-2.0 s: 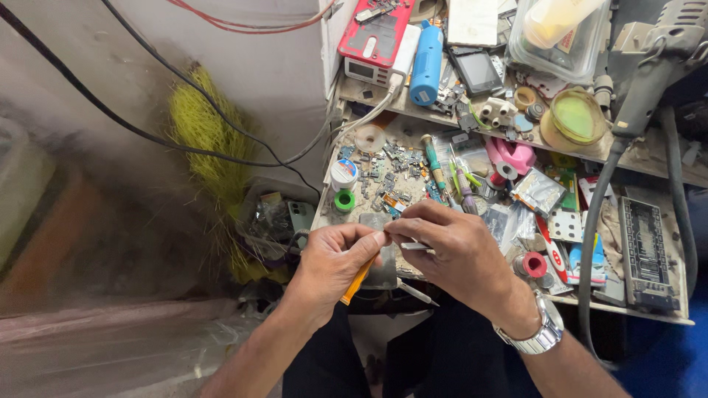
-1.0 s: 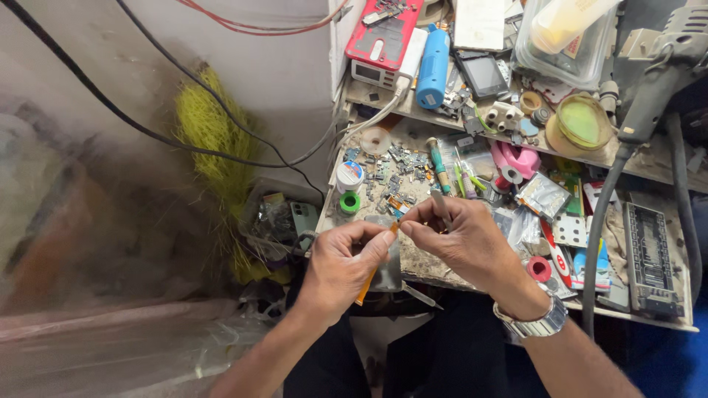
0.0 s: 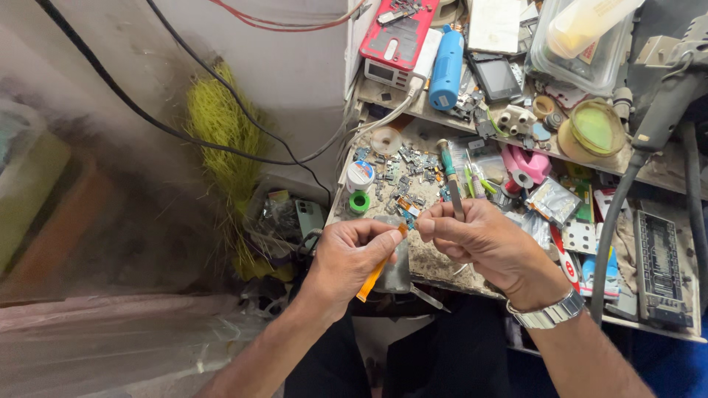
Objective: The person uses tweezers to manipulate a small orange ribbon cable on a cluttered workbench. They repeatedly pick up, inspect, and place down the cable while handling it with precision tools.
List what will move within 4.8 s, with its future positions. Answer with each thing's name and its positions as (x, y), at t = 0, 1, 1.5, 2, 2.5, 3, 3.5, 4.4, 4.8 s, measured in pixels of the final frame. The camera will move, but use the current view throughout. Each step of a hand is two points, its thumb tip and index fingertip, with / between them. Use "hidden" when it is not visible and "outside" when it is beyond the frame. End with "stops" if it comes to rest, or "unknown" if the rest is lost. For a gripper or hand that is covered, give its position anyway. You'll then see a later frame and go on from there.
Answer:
orange ribbon cable: (381, 266) (383, 268) (380, 266) (373, 257) (373, 242) (370, 229) (371, 232) (372, 273) (377, 276)
metal tweezers: (458, 212) (452, 215) (455, 213) (449, 221) (450, 219) (452, 231) (444, 241) (452, 238) (445, 236)
left hand: (397, 235)/(402, 242) (399, 239)/(404, 245) (397, 236)/(402, 243) (384, 232)/(387, 230) (402, 242)/(399, 246) (394, 232)/(394, 240) (397, 233)/(397, 240) (378, 239)/(386, 242) (385, 242)/(391, 245)
right hand: (425, 223)/(424, 232) (418, 230)/(420, 234) (422, 226)/(422, 233) (415, 242)/(416, 249) (414, 242)/(417, 248) (413, 245)/(414, 230) (411, 244)/(413, 232) (407, 240)/(407, 231) (403, 239)/(404, 229)

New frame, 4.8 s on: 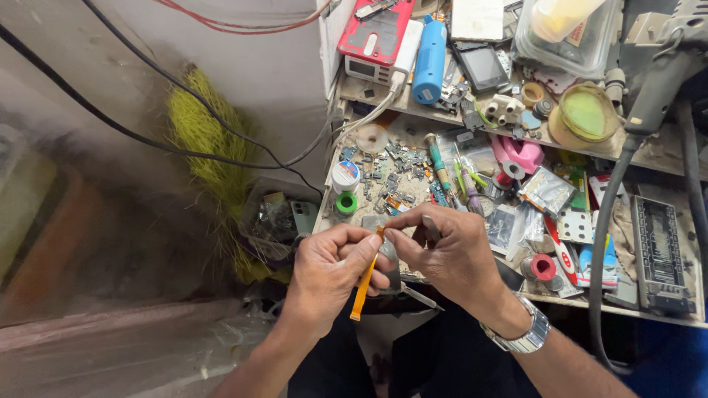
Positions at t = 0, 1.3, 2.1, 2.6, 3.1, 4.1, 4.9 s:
orange ribbon cable: (366, 274) (367, 274) (377, 334) (430, 353) (436, 348) (422, 329) (403, 355)
metal tweezers: (433, 231) (437, 233) (534, 266) (515, 297) (504, 291) (491, 287) (549, 306)
left hand: (373, 240)/(381, 243) (376, 236)/(385, 242) (391, 290)/(400, 298) (442, 312)/(449, 320) (444, 309)/(451, 319) (431, 303)/(435, 317) (414, 325)/(417, 344)
right hand: (391, 236)/(391, 226) (393, 238)/(394, 225) (491, 258)/(468, 259) (476, 297)/(457, 297) (462, 293)/(455, 299) (452, 279)/(448, 288) (552, 259)/(516, 281)

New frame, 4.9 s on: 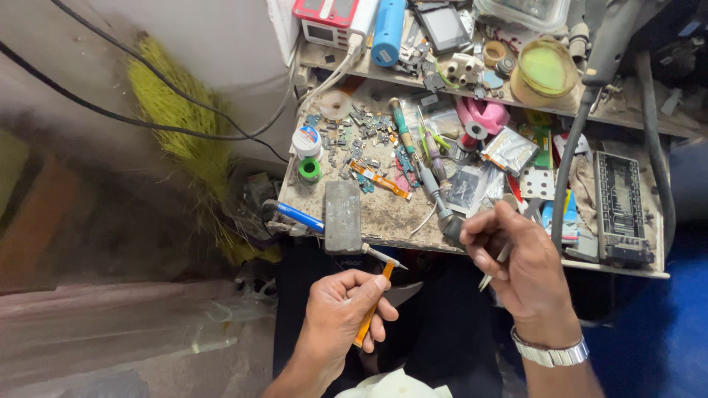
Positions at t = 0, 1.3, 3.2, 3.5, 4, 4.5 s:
metal tweezers: (508, 248) (457, 291) stops
right hand: (511, 202)/(477, 228) (430, 285)/(437, 275) (425, 284)/(433, 279) stops

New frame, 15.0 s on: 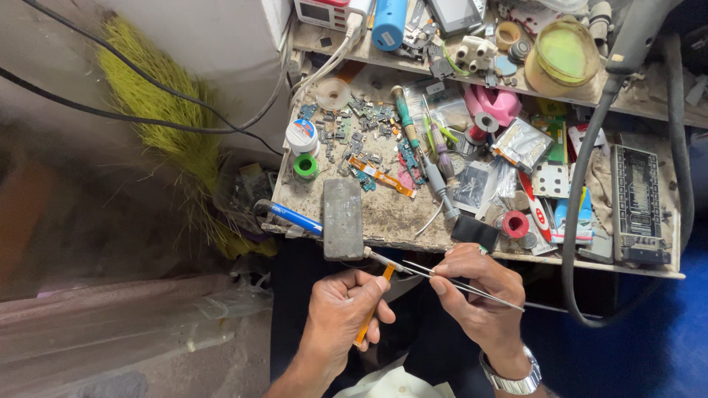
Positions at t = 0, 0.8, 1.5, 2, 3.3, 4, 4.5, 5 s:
orange ribbon cable: (373, 306) (350, 349) (341, 350) stops
left hand: (381, 281)/(384, 292) (357, 329)/(361, 340) (341, 345)/(340, 358) (339, 349)/(339, 362) stops
right hand: (432, 279)/(441, 271) (454, 277)/(457, 269) stops

